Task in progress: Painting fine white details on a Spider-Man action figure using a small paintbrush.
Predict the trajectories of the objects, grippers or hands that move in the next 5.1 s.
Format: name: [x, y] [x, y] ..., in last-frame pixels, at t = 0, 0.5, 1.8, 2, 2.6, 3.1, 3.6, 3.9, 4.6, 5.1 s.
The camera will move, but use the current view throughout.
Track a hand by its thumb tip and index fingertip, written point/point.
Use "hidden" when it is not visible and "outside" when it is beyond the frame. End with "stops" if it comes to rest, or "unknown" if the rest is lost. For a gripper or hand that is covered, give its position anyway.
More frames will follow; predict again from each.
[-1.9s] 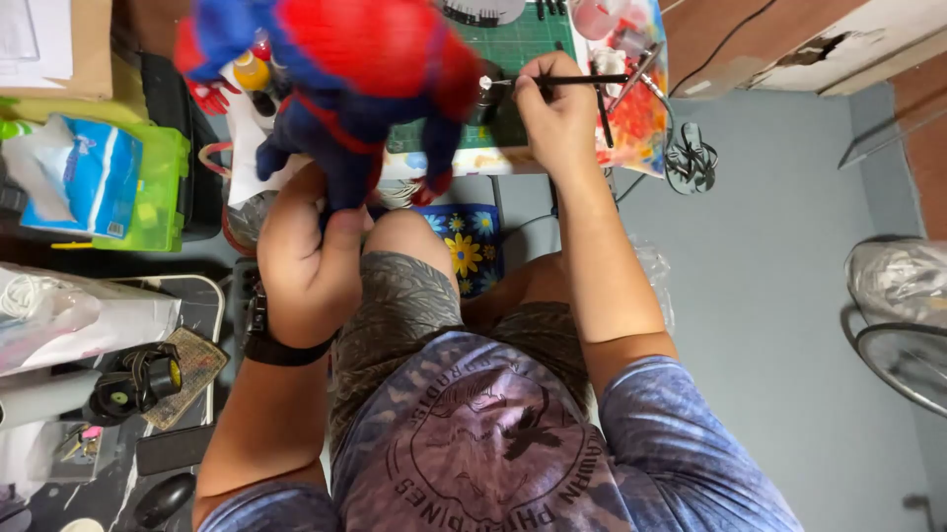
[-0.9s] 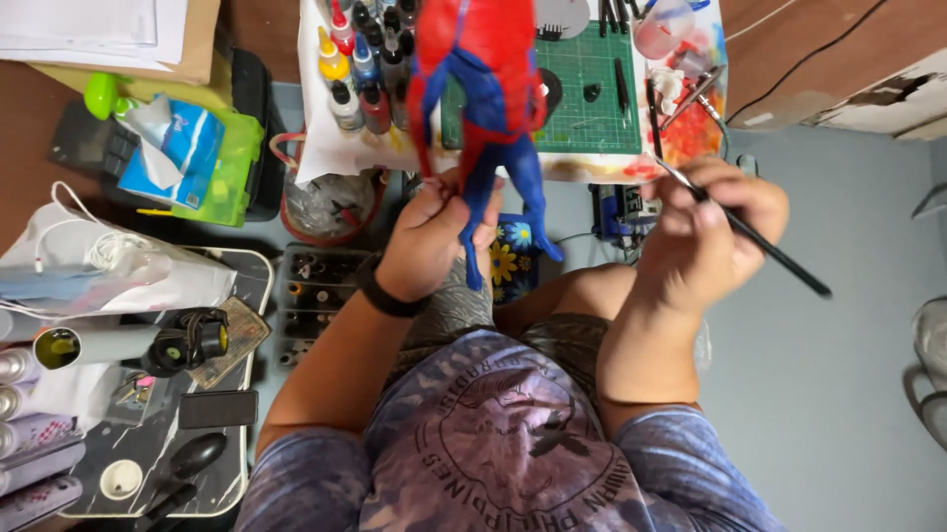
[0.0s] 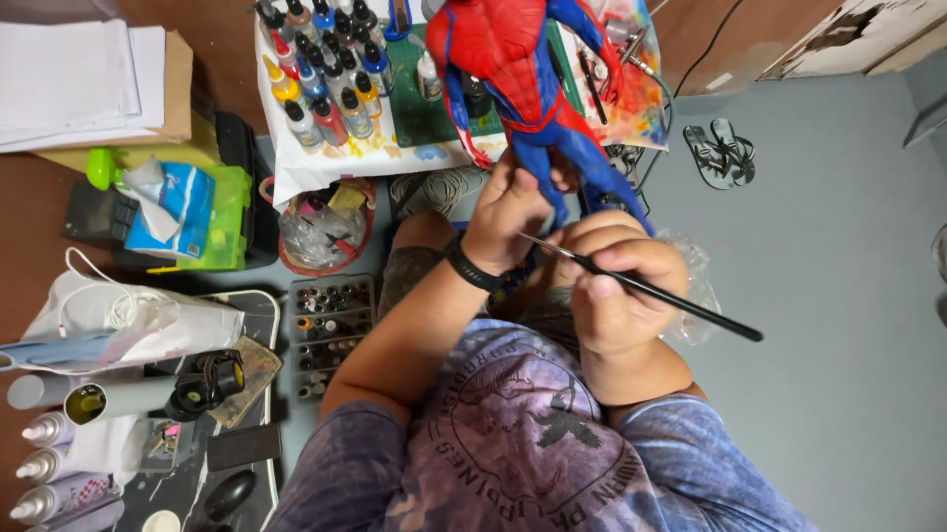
red and blue Spider-Man figure: [533, 100] [546, 117] [546, 114] [546, 116] [553, 115] [549, 119] [545, 121] [544, 121] [548, 120] [552, 118]
fine black-handled paintbrush: [642, 287] [630, 296] [597, 288] stops
left hand: [524, 169]/[544, 153] [539, 154]/[531, 205] [529, 146]/[585, 154] [532, 151]/[588, 159] [540, 151]/[590, 161] [534, 153]/[585, 163] [533, 142]/[585, 152] [532, 139]/[584, 150] [536, 150]/[585, 154] [539, 147]/[579, 153]
right hand: [594, 281]/[601, 265] [579, 273]/[578, 256] [536, 239]/[539, 233] stops

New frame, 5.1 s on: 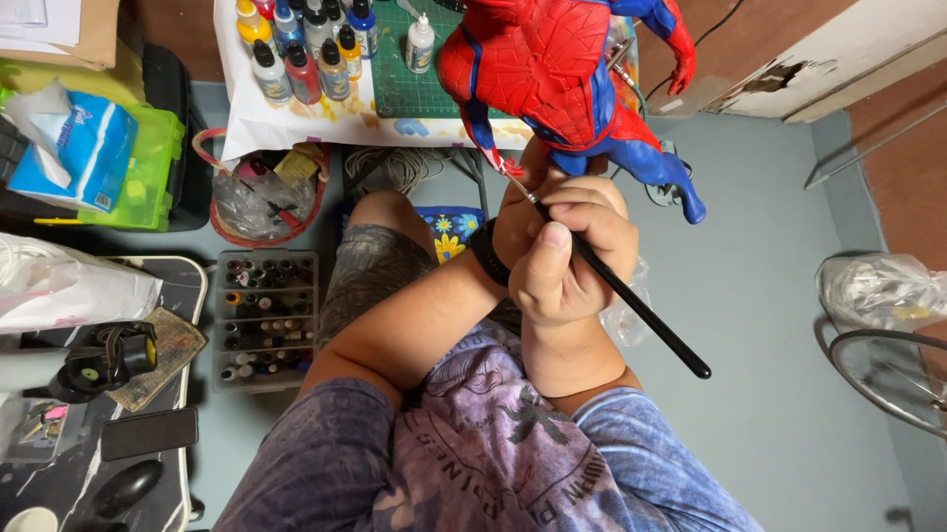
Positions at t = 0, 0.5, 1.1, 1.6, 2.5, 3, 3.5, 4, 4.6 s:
left hand: [541, 133]/[587, 143] [540, 139]/[601, 146] [540, 138]/[593, 147] [539, 137]/[583, 151] [542, 140]/[600, 127] [544, 137]/[596, 131] [544, 137]/[588, 136] [545, 136]/[602, 129] [544, 138]/[604, 126]

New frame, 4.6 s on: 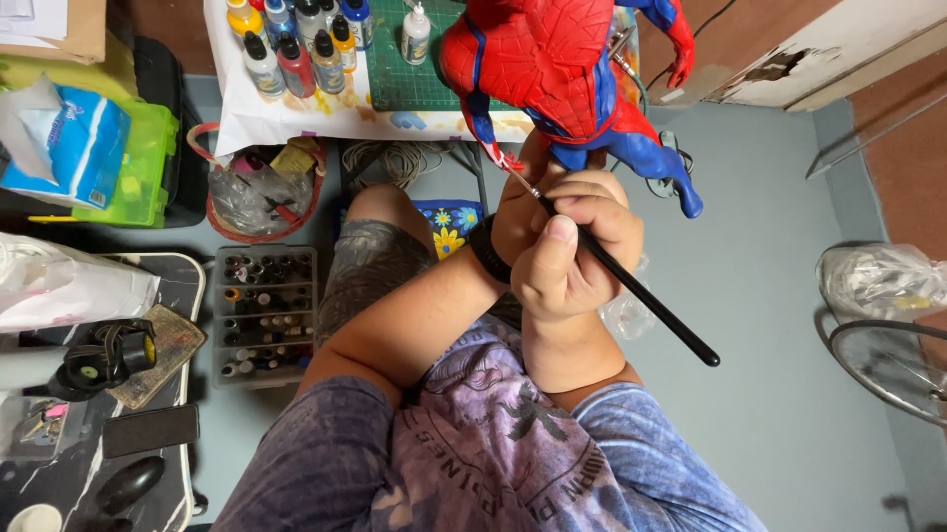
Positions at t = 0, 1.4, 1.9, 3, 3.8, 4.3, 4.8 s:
red and blue Spider-Man figure: [565, 96] [564, 95] [560, 54] [572, 62] [576, 55] [541, 79] [419, 89]
fine black-handled paintbrush: [613, 265] [609, 266] [642, 256] [632, 221] [637, 225] [696, 276] [643, 250]
left hand: [543, 130]/[604, 117] [544, 117]/[584, 137] [550, 137]/[577, 97] [559, 145]/[566, 103] [551, 139]/[558, 103] [491, 143]/[505, 135] [410, 170]/[417, 155]
right hand: [564, 218]/[564, 211] [562, 224]/[560, 215] [619, 235]/[620, 226] [588, 182]/[585, 179] [605, 200]/[597, 191] [684, 265]/[677, 259] [638, 231]/[639, 224]

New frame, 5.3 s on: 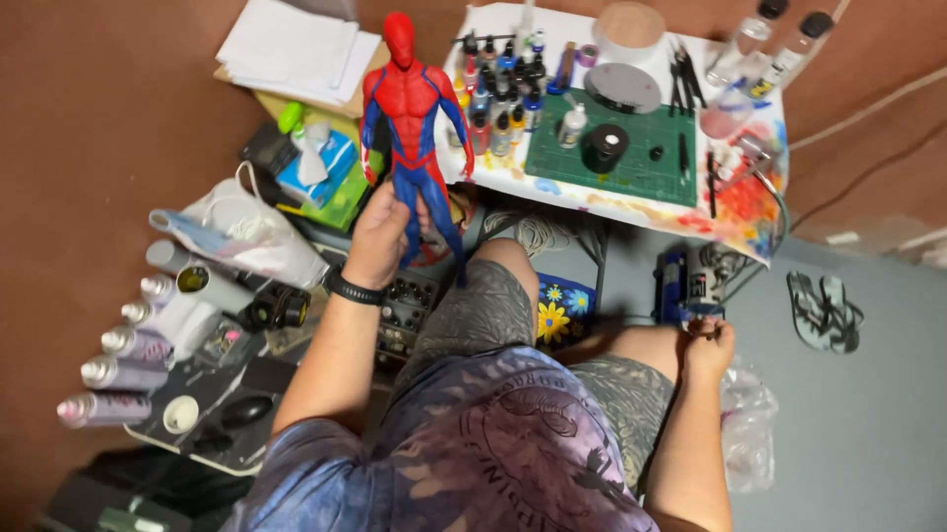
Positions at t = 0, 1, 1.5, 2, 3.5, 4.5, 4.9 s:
red and blue Spider-Man figure: [411, 145] [269, 124] [246, 118] [268, 122] [384, 107] [472, 183] [474, 209]
fine black-handled paintbrush: [710, 331] [701, 324] [706, 329] [705, 329] [714, 339] [723, 220] [688, 133]
left hand: [403, 201]/[413, 195] [300, 181]/[275, 174] [288, 183]/[257, 176] [303, 181]/[271, 173] [398, 186]/[381, 170] [463, 235]/[479, 202] [468, 240]/[488, 232]
right hand: [712, 316]/[709, 318] [679, 326]/[698, 333] [684, 326]/[710, 334] [681, 325]/[704, 331] [711, 335]/[718, 337] [711, 197]/[709, 199] [666, 133]/[660, 137]

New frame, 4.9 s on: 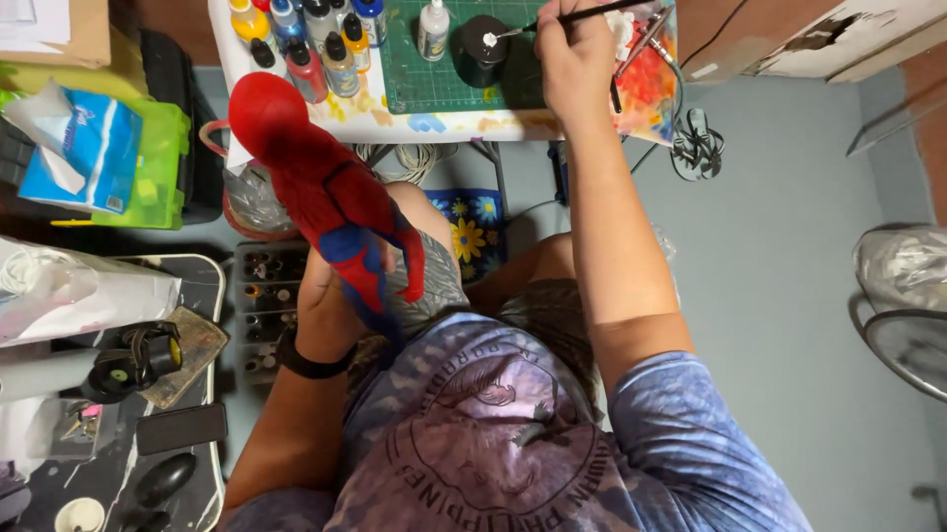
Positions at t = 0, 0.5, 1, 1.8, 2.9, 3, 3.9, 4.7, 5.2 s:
red and blue Spider-Man figure: [337, 214] [340, 213] [379, 162] [486, 147] [529, 145] [534, 145] [558, 161] stops
fine black-handled paintbrush: [577, 15] [543, 17] [676, 101] [691, 348] [688, 348] [690, 350] [690, 362] [675, 354] [670, 353]
left hand: [347, 262]/[369, 237] [341, 256]/[374, 253] [380, 228]/[417, 225] [508, 234]/[545, 234] [528, 237]/[563, 229] [532, 238]/[567, 231] [560, 258]/[597, 246] [559, 285]/[582, 253] [549, 283]/[576, 249]
right hand: [550, 18]/[544, 27] [531, 14]/[533, 32] [643, 79]/[640, 91] [666, 323]/[676, 317] [647, 299]/[658, 301] [645, 299]/[658, 302] [643, 314]/[657, 312] [630, 305]/[645, 304] [626, 303]/[638, 302]

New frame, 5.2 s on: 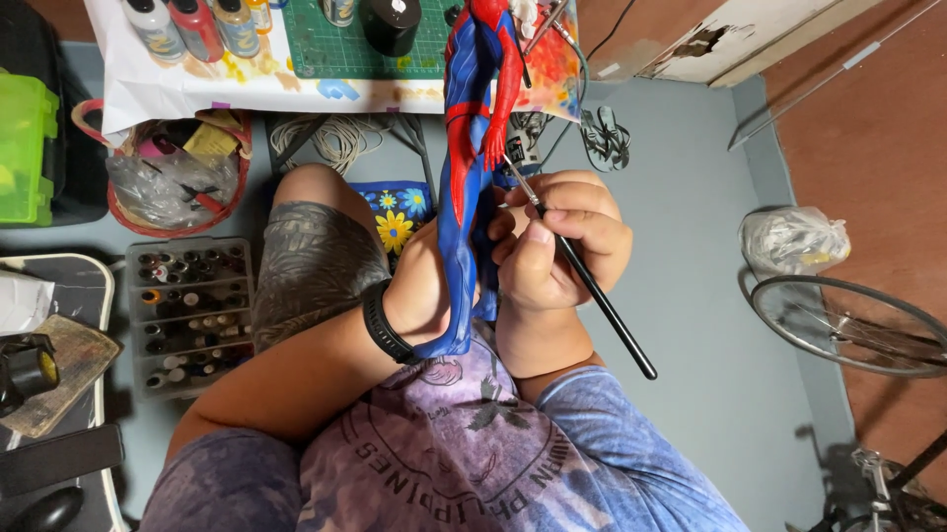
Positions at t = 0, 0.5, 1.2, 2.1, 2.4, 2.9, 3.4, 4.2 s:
left hand: [472, 235]/[495, 200] [474, 233]/[496, 196] [473, 212]/[506, 199] [467, 205]/[499, 196] [467, 206]/[498, 198] [476, 219]/[495, 195] [485, 248]/[492, 198] [472, 229]/[493, 194]

